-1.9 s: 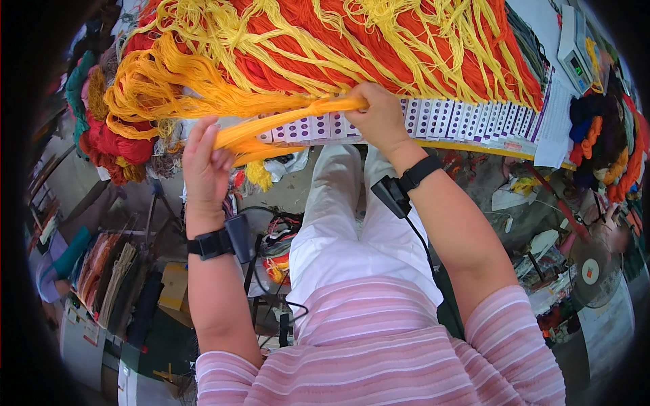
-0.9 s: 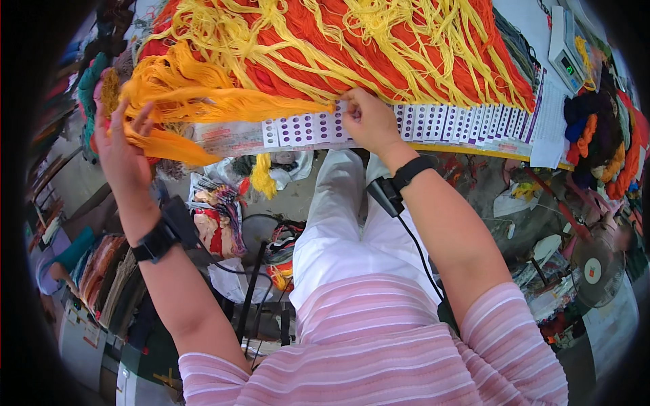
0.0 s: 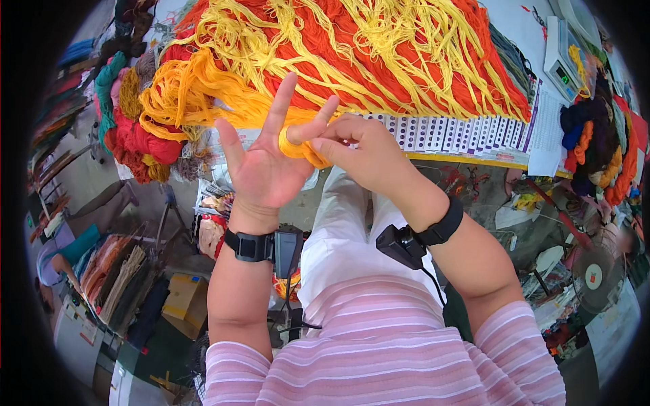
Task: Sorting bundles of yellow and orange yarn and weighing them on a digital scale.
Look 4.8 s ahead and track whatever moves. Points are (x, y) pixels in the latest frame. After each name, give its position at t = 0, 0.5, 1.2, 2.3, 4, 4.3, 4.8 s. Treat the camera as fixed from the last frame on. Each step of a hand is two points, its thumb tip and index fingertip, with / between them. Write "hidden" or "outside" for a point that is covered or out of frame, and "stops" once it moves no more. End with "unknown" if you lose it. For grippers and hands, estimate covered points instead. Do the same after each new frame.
orange-yellow yarn bundle: (297, 149) (305, 148) (265, 128) (359, 118) (327, 126) (309, 134) (266, 114)
left hand: (213, 122)/(297, 77) (229, 114)/(310, 85) (256, 135)/(265, 131) (357, 123)/(359, 128) (304, 125)/(300, 122) (242, 145)/(240, 151) (150, 106)/(154, 109)
right hand: (318, 151)/(322, 148) (337, 147)/(330, 146) (546, 136)/(541, 122) (358, 136)/(364, 124) (366, 131)/(368, 119) (372, 119)/(376, 115) (363, 126)/(369, 116)

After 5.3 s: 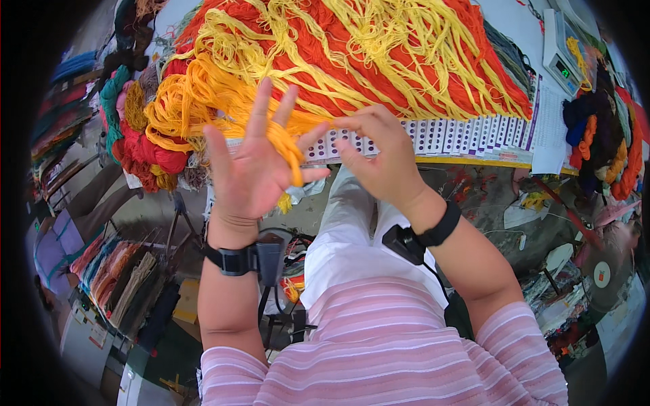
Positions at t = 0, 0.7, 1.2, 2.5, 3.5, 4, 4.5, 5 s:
orange-yellow yarn bundle: (284, 145) (343, 166) (276, 145) (344, 121) (375, 133) (336, 128) (299, 121) (275, 133)
left hand: (200, 123)/(277, 81) (204, 148)/(225, 152) (316, 128)/(323, 126) (310, 118)/(310, 120) (375, 142)/(368, 127) (291, 133)/(283, 128) (214, 118)/(210, 123) (202, 109)/(258, 73)
right hand: (343, 141)/(347, 126) (541, 117)/(534, 113) (500, 130)/(494, 130) (384, 137)/(383, 115) (382, 133)/(382, 120) (384, 128)/(389, 123) (373, 132)/(378, 121) (371, 131)/(374, 125)

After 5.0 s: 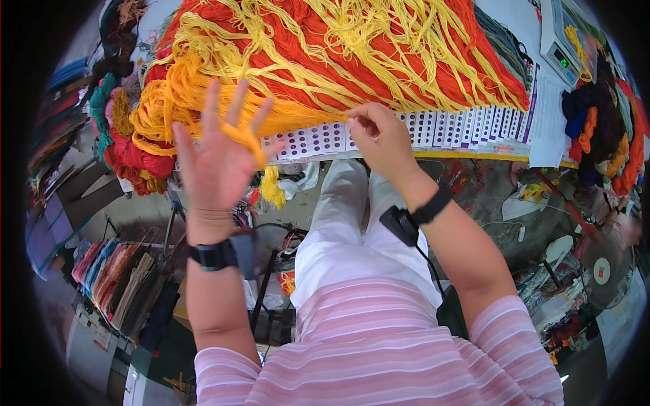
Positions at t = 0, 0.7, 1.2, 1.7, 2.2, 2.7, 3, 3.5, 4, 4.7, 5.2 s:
orange-yellow yarn bundle: (246, 139) (300, 139) (307, 146) (249, 141) (364, 116) (362, 118) (357, 119) (335, 115) (367, 122) (310, 135) (256, 111)
left hand: (171, 123)/(226, 79) (208, 119)/(287, 74) (164, 163)/(168, 171) (267, 131)/(278, 122) (361, 127)/(355, 127) (362, 124)/(363, 125) (342, 118)/(338, 119) (298, 111)/(307, 110) (372, 130)/(367, 102) (239, 150)/(243, 149) (138, 106)/(143, 100)
right hand: (350, 128)/(354, 122) (315, 144)/(319, 149) (637, 215)/(634, 203) (491, 131)/(486, 115) (368, 122)/(368, 123) (370, 130)/(370, 126) (375, 132)/(374, 117) (372, 127)/(373, 121) (374, 129)/(374, 116) (381, 113)/(382, 113) (369, 127)/(371, 110)

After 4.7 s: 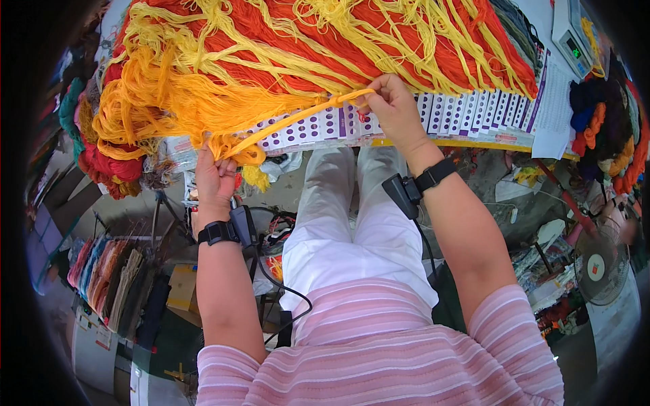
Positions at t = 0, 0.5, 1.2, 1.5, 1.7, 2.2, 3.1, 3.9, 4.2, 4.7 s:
orange-yellow yarn bundle: (284, 122) (218, 101) (272, 160) (255, 165) (260, 170) (274, 157) (142, 268) (358, 99) stops
left hand: (208, 142)/(213, 141) (95, 113)/(101, 105) (116, 169)/(256, 49) (113, 194)/(221, 45) (111, 252)/(213, 43) (144, 155)/(282, 73) (97, 240)/(95, 239) (358, 106)/(348, 111) (351, 109)/(352, 114) (356, 106)/(359, 110)
right hand: (368, 94)/(369, 93) (354, 110)/(357, 90) (286, 178)/(299, 147) (291, 170)/(293, 159) (290, 171)/(297, 162) (301, 156)/(299, 148) (630, 218)/(629, 221) (368, 106)/(367, 105) (364, 102)/(364, 102) (362, 129)/(371, 107)

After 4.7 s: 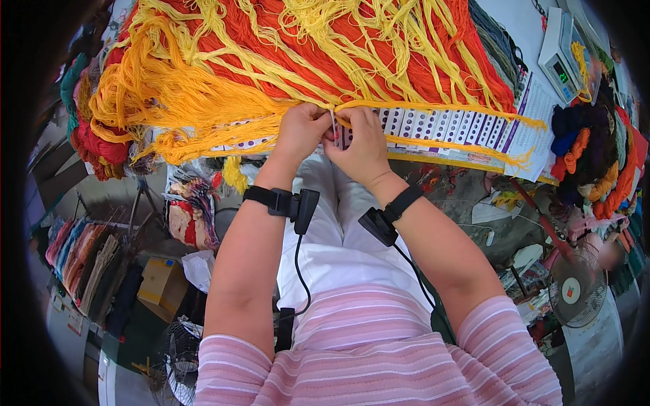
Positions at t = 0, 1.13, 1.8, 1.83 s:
orange-yellow yarn bundle: (330, 108) (296, 112) stops
left hand: (331, 117)/(334, 120) (269, 125)/(281, 114) (278, 125)/(276, 121) (280, 126)/(276, 122)
right hand: (333, 138)/(343, 118) (351, 96)/(361, 96) (343, 124)/(345, 115) (344, 124)/(344, 115)

